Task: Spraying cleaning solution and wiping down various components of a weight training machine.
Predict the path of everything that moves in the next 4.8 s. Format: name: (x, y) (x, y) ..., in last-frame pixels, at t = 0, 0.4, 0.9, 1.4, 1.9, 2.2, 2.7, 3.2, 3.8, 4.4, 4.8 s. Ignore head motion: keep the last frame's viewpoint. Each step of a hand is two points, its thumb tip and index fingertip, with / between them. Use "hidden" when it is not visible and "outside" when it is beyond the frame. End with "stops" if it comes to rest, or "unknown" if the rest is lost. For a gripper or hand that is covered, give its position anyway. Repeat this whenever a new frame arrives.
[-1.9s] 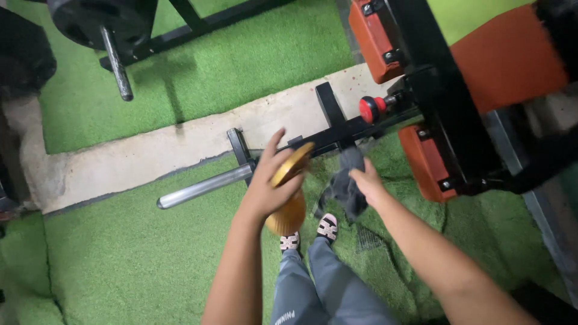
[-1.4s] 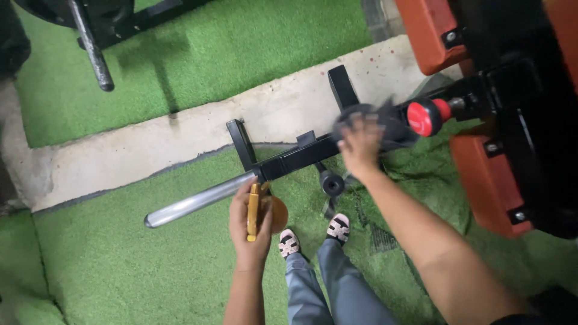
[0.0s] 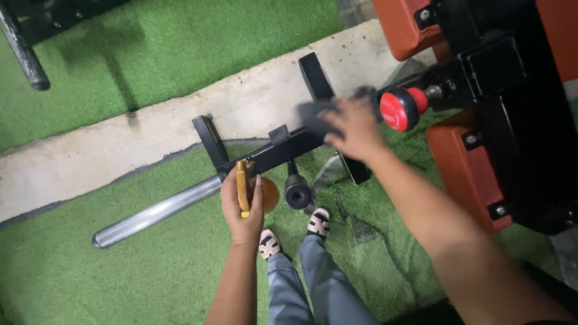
amber spray bottle: (256, 192) (234, 198) (182, 227) (118, 253) (111, 267) (74, 288) (58, 303) (98, 292) (111, 284) (61, 309) (65, 298)
dark grey cloth: (332, 115) (326, 122) (311, 185) (245, 156) (163, 196) (156, 201) (122, 221) (135, 202) (164, 199) (140, 233) (153, 217)
left hand: (259, 181)/(241, 168) (238, 186)/(221, 172) (187, 220)/(173, 205) (130, 249)/(125, 235) (116, 258)/(111, 239) (71, 281)/(48, 258) (57, 293)/(36, 276) (105, 281)/(93, 262) (115, 266)/(103, 257) (57, 294)/(35, 286) (65, 286)/(43, 276)
right hand: (327, 143)/(320, 120) (324, 149)/(319, 124) (307, 179)/(318, 164) (242, 171)/(250, 155) (168, 213)/(171, 200) (146, 227)/(141, 212) (124, 237)/(135, 218) (145, 187)/(149, 181) (155, 223)/(147, 202) (105, 219)/(136, 210) (116, 212)/(146, 204)

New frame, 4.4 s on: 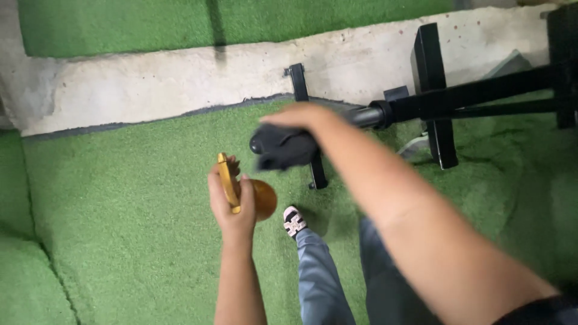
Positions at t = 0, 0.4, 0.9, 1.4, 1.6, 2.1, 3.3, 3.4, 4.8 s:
amber spray bottle: (247, 192) (258, 180) (317, 176) (417, 156) (444, 141) (418, 142) (443, 124) (446, 124) (333, 208)
dark grey cloth: (284, 147) (306, 133) (338, 117) (401, 127) (445, 155) (406, 101) (489, 109) (502, 107) (480, 159)
left hand: (243, 177)/(227, 161) (258, 168)/(241, 151) (315, 166)/(305, 138) (414, 152)/(424, 113) (441, 137)/(456, 92) (420, 142)/(429, 104) (449, 136)/(453, 98) (451, 134)/(458, 95) (331, 196)/(346, 120)
right hand: (264, 121)/(278, 124) (278, 116)/(294, 120) (338, 139)/(343, 112) (436, 128)/(427, 121) (465, 154)/(447, 146) (418, 124)/(404, 116) (527, 87)/(515, 84) (539, 86)/(523, 78) (485, 175)/(472, 164)

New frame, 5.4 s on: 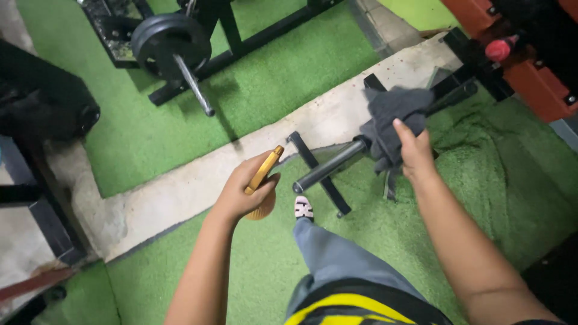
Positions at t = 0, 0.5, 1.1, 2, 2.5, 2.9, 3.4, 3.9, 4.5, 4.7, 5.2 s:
amber spray bottle: (262, 185) (247, 93) (237, 21) outside outside outside (383, 1) (381, 43) (382, 54) (379, 54) (388, 59)
dark grey cloth: (394, 122) (360, 92) (340, 87) (400, 69) (402, 36) (391, 44) (375, 73) (374, 95) (411, 107) (387, 91) (412, 116)
left hand: (273, 181)/(273, 151) (261, 94)/(266, 70) (247, 30)/(263, 12) outside outside outside (387, 8)/(398, 10) (385, 51)/(391, 52) (384, 63)/(390, 63) (380, 63)/(385, 61) (389, 68)/(395, 69)
right hand: (398, 121)/(397, 112) (364, 85)/(363, 82) (337, 87)/(348, 87) (407, 73)/(426, 76) (408, 39)/(418, 47) (388, 46)/(400, 57) (378, 75)/(382, 85) (372, 89)/(382, 103) (397, 102)/(408, 106) (374, 83)/(381, 82) (400, 112)/(409, 114)

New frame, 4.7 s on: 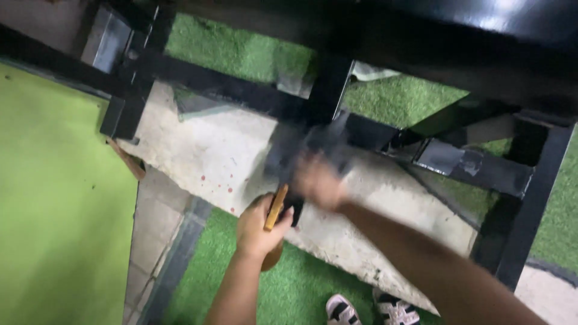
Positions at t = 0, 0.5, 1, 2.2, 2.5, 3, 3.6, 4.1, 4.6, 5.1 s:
amber spray bottle: (274, 226) (277, 201) (277, 175) (332, 196) (377, 206) (447, 208) (484, 200) (465, 189) (453, 171) (488, 188)
dark grey cloth: (305, 153) (329, 75) (311, 133) (378, 145) (474, 172) (451, 165) (466, 168) (519, 190) outside (525, 192)
left hand: (292, 210)/(278, 202) (295, 184)/(285, 169) (292, 154)/(284, 141) (346, 180)/(339, 163) (394, 195)/(385, 179) (458, 207)/(458, 181) (488, 201)/(494, 180) (474, 197)/(485, 168) (481, 176)/(488, 148) (501, 199)/(519, 174)
right hand: (306, 189)/(294, 176) (331, 104)/(325, 84) (307, 185)/(287, 163) (373, 170)/(374, 150) (467, 199)/(466, 182) (423, 188)/(429, 154) (444, 187)/(452, 158) (521, 202)/(529, 184) (540, 89)/(562, 65) (523, 226)/(523, 197)

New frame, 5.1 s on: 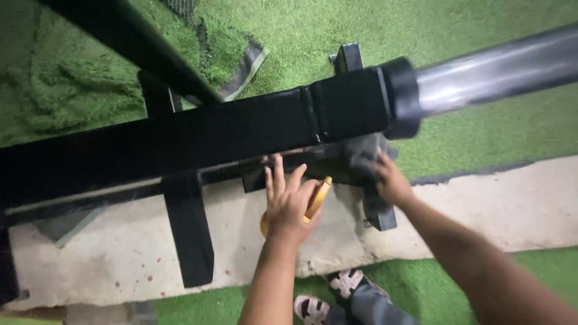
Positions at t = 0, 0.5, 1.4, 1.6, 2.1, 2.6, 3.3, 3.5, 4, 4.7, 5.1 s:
amber spray bottle: (305, 206) (316, 263) hidden hidden hidden hidden outside outside outside outside outside
dark grey cloth: (368, 158) (367, 220) outside outside hidden hidden outside outside (21, 279) (111, 203) (45, 222)
left hand: (319, 207)/(317, 186) (337, 261)/(331, 236) unknown
right hand: (380, 183)/(368, 163) (373, 222)/(366, 213) outside unknown

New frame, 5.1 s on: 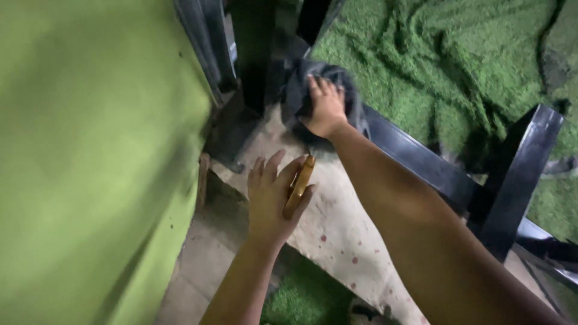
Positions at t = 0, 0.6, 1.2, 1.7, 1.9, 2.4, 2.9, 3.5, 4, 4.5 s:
amber spray bottle: (298, 188) (276, 174) (338, 208) (243, 192) (226, 200) (243, 222) outside hidden hidden hidden
dark grey cloth: (321, 99) (309, 90) (441, 186) (321, 125) (222, 142) (249, 169) (409, 273) hidden hidden hidden
left hand: (312, 186)/(300, 156) (293, 170)/(282, 142) (354, 205)/(344, 177) (260, 187)/(238, 161) (246, 193)/(221, 167) (256, 209)/(232, 176) outside/(525, 193) unknown
right hand: (302, 117)/(316, 72) (289, 96)/(303, 66) (444, 198)/(460, 175) (320, 155)/(313, 134) (246, 142)/(226, 121) (274, 171)/(254, 156) (412, 224)/(401, 227) unknown

